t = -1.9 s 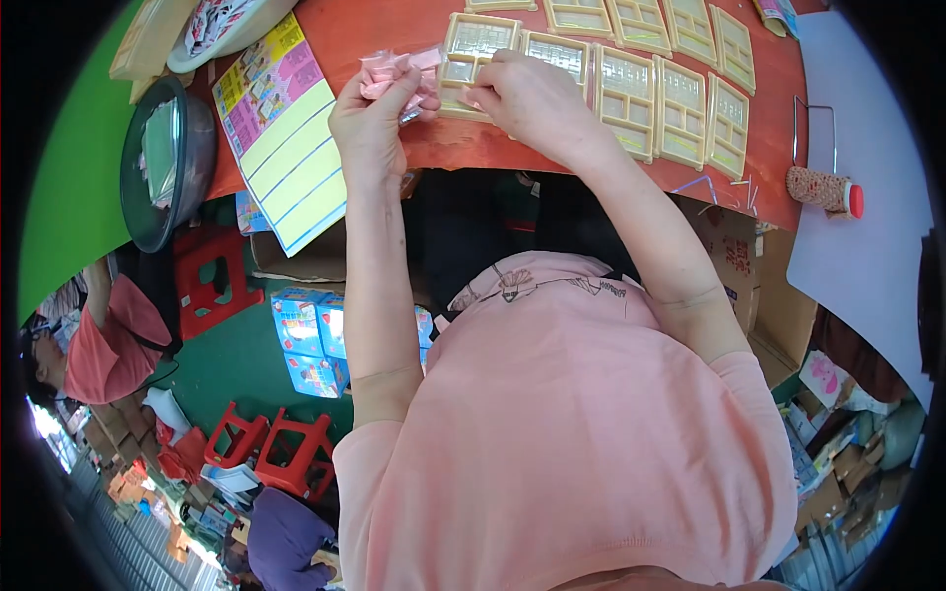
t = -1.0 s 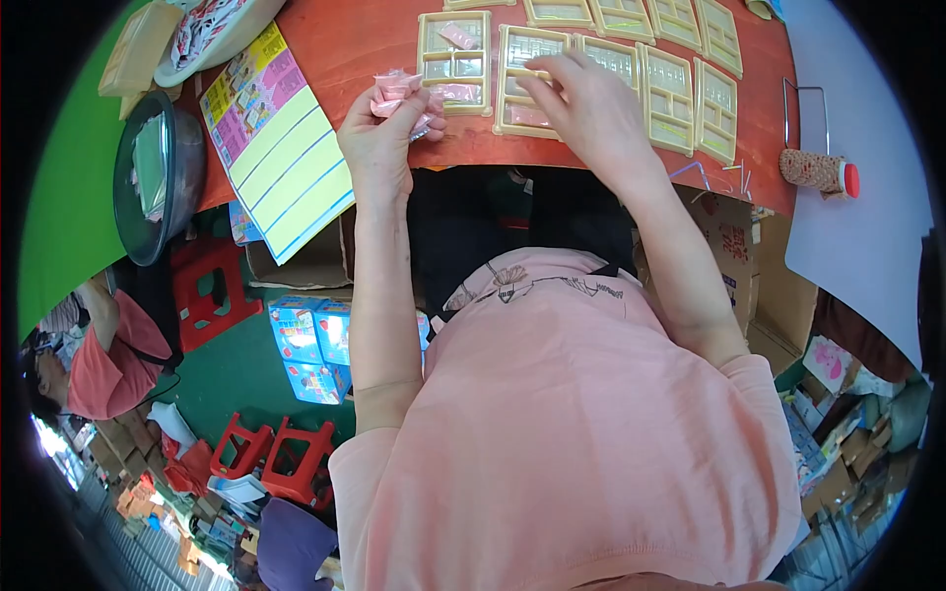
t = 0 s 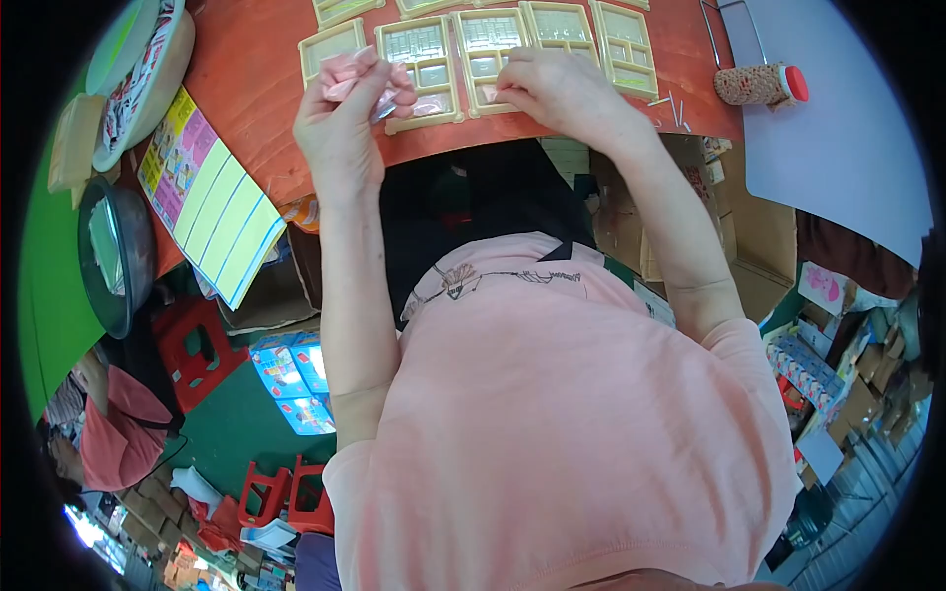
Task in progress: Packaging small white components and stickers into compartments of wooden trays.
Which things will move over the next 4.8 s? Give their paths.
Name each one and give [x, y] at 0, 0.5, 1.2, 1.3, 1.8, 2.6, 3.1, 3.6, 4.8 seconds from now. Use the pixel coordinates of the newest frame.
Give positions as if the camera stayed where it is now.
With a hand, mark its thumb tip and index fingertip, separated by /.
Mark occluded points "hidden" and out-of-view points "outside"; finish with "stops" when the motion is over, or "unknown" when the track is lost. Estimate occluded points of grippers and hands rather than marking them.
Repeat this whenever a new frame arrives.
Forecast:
bunch of pink packets: [362, 81] [468, 64] [524, 63] [533, 56] [554, 43] [560, 40] [549, 11] outside [425, 28]
small pink packet: hidden [549, 50] [568, 76] stops
small pink packet: hidden hidden [533, 43] [561, 47] [624, 70] [631, 81] stops
small pink packet: hidden hidden hidden hidden hidden [635, 7] hidden hidden outside
left hand: [378, 68]/[368, 60] [498, 56]/[486, 44] [552, 70]/[541, 60] [555, 62]/[544, 54] [578, 48]/[566, 46] [591, 48]/[579, 45] [577, 10]/[570, 13] outside/[523, 1] [447, 18]/[443, 13]
right hand: [501, 92]/[509, 83] [545, 50]/[534, 48] [557, 53]/[550, 45] [575, 49]/[568, 43] [643, 64]/[643, 64] [656, 14]/[649, 14] outside outside outside

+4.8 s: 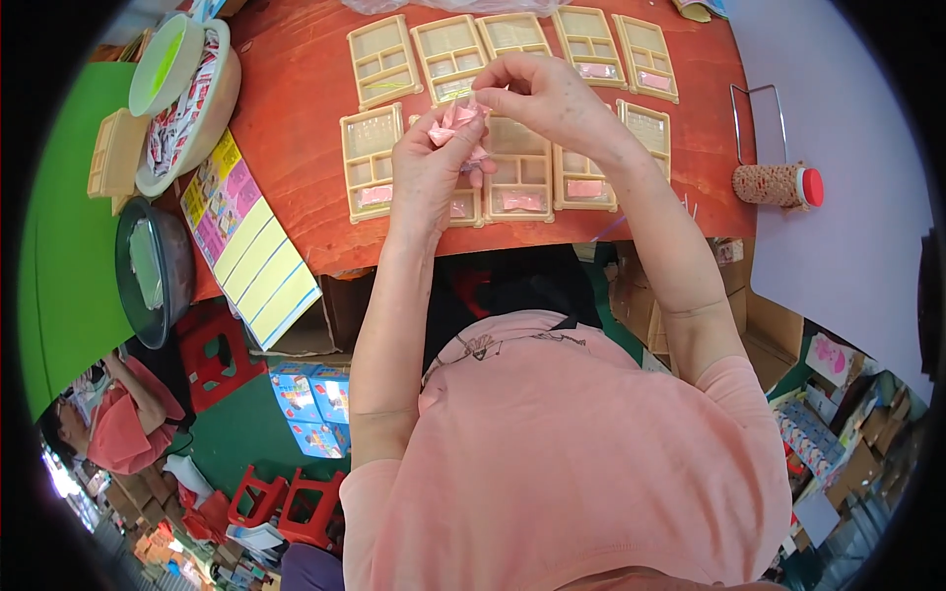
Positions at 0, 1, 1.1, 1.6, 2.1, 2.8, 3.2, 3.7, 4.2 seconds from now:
bunch of pink packets: [458, 127] [406, 134] [405, 139] [366, 147] [182, 267] hidden hidden hidden hidden
small pink packet: [476, 106] hidden hidden [530, 84] stops
small pink packet: hidden hidden [404, 115] [396, 73] [383, 87] stops
left hand: [479, 120]/[477, 110] [426, 130]/[424, 119] [426, 130]/[426, 119] [375, 136]/[376, 121] [183, 256]/[178, 236] [141, 283]/[129, 284] [141, 173]/[147, 182] [222, 104]/[194, 99] [158, 128]/[153, 124]
right hand: [477, 94]/[477, 90] [440, 97]/[446, 90] [416, 112]/[421, 106] [401, 64]/[412, 61] [473, 83]/[474, 79] [504, 130]/[505, 126] [487, 133]/[487, 128] [497, 153]/[496, 149] [494, 146]/[495, 143]

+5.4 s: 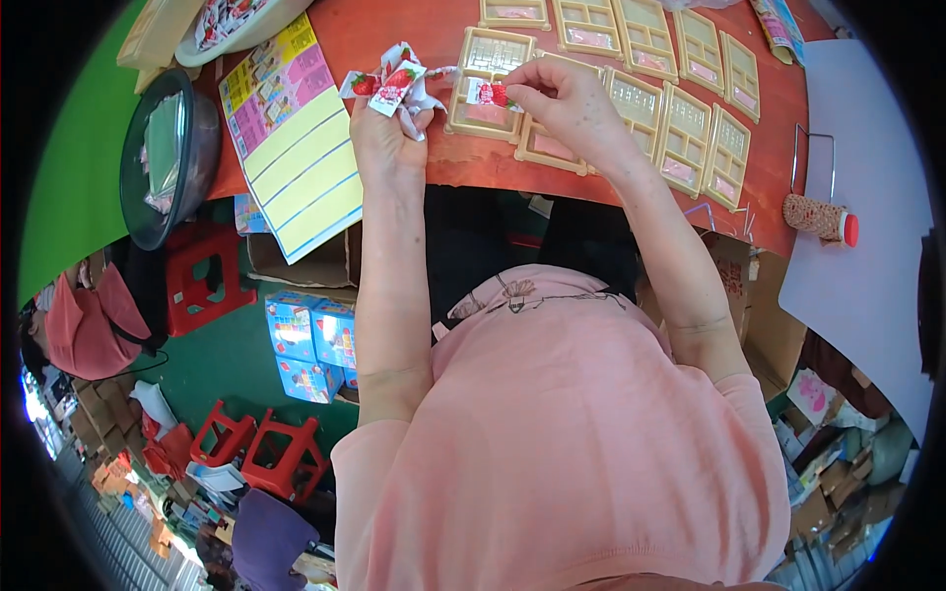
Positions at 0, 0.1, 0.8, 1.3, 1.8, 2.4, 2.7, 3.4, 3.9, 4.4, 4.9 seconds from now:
bunch of strawberry sachets: [395, 84] [393, 85] [399, 89] [408, 80] [434, 90] [449, 100] [464, 104] [501, 130] [572, 137] [619, 144] [594, 133]
strawberry sachet: [489, 93] [485, 107] [490, 110] stops
strawberry sachet: hidden hidden [406, 98] [572, 130] [559, 146] stops
strawberry sachet: hidden hidden hidden hidden hidden [625, 128] [609, 141] [565, 132] stops
strawberry sachet: hidden hidden hidden hidden hidden hidden hidden hidden [608, 128] [649, 143] [710, 147]
left hand: [395, 72]/[385, 64] [392, 70]/[384, 63] [406, 72]/[399, 66] [418, 66]/[399, 60] [449, 71]/[433, 65] [456, 80]/[451, 67] [473, 82]/[467, 70] [503, 85]/[505, 70] [598, 131]/[591, 108] [642, 133]/[632, 117] [624, 122]/[613, 109]
right hand: [506, 90]/[505, 85] [502, 99]/[502, 94] [430, 97]/[417, 82] [568, 134]/[572, 121] [557, 116]/[552, 100] [637, 124]/[629, 115] [626, 139]/[619, 128] [625, 157]/[629, 149] [620, 134]/[607, 128] [656, 140]/[648, 129] [709, 148]/[702, 133]

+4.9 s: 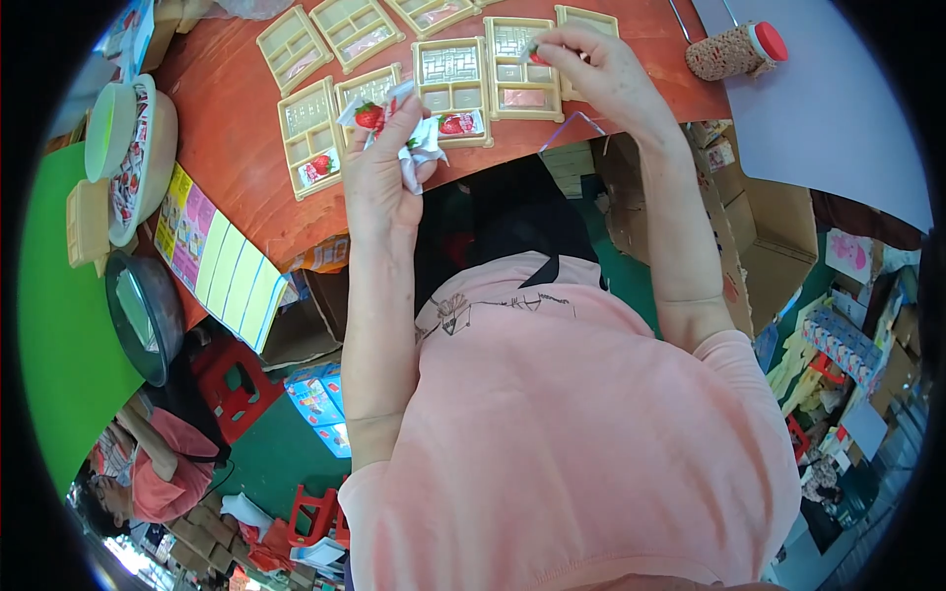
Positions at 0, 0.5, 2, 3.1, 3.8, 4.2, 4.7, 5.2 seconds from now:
bunch of strawberry sachets: [396, 129] [445, 123] [537, 129] [518, 85] [498, 54] [494, 47] [475, 40] [451, 45]
strawberry sachet: [538, 55] [516, 94] hidden hidden [525, 97] stops
strawberry sachet: hidden hidden hidden hidden [511, 4] [506, 5] outside outside
left hand: [413, 100]/[406, 94] [458, 99]/[462, 93] [560, 103]/[559, 105] [510, 35]/[521, 44] [469, 4]/[505, 11] [466, 4]/[495, 15] [475, 8]/[485, 15] [438, 23]/[451, 28]
right hand: [534, 57]/[526, 48] [516, 83]/[523, 70] [626, 93]/[612, 77] outside [527, 4]/outside outside/[519, 4] outside outside

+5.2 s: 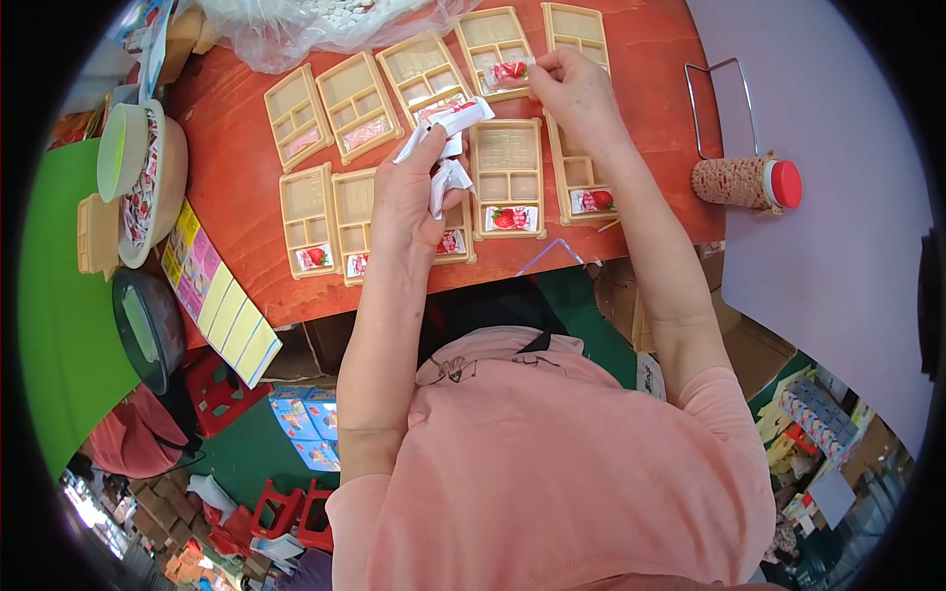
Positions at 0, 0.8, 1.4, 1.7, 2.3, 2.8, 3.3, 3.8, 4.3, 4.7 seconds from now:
bunch of strawberry sachets: [446, 149] [401, 191] [428, 186] [390, 213] [387, 196] [447, 190] [459, 205] [457, 210] [446, 192] [392, 219]
strawberry sachet: hidden hidden [402, 159] [379, 125] [358, 132] stops
left hand: [435, 125]/[450, 126] [392, 147]/[406, 144] [432, 150]/[441, 149] [385, 170]/[387, 155] [376, 156]/[380, 135] [447, 142]/[454, 125] [463, 162]/[467, 146] [462, 167]/[468, 152] [432, 150]/[446, 124] [378, 157]/[395, 153]
right hand: [530, 70]/[538, 66] [463, 112]/[447, 104] [431, 143]/[422, 132] [408, 115]/[410, 107] [470, 95]/[456, 81] [589, 70]/[594, 59] [586, 72]/[593, 67] [591, 78]/[593, 68] [490, 138]/[474, 116] [409, 142]/[404, 130]

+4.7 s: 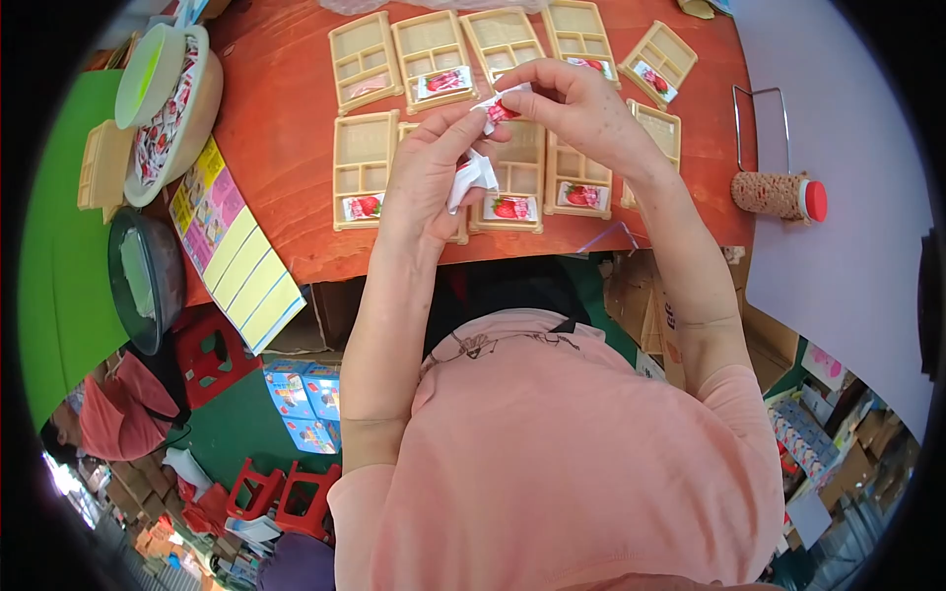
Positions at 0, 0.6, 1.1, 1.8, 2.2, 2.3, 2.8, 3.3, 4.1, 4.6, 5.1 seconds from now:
bunch of strawberry sachets: [473, 173] [357, 173] [348, 180] [342, 183] [147, 169] hidden hidden hidden hidden hidden hidden
beige compartment tray: [365, 62] [365, 62] [371, 56] [359, 60] [359, 60] [359, 60] [359, 60] [359, 60] [366, 57] [352, 70] [350, 78]
strawberry sachet: [501, 108] [375, 76] [373, 86] [363, 86] [363, 86] [363, 86] [363, 86] [363, 86] [370, 81] [346, 99] [344, 108]
left hand: [473, 106]/[487, 108] [323, 125]/[338, 117] [310, 137]/[327, 129] [287, 146]/[322, 147] [99, 195]/[136, 172] [87, 199]/[124, 155] [144, 132]/[126, 136] [445, 204]/[401, 150] [371, 84]/[363, 66] [355, 104]/[347, 88] [352, 107]/[343, 96]
right hand: [506, 99]/[497, 89] [383, 60]/[382, 55] [385, 84]/[395, 76] [332, 197]/[306, 179] [402, 222]/[387, 215] [414, 224]/[399, 217] [453, 248]/[435, 235] [616, 169]/[641, 145] outside outside outside

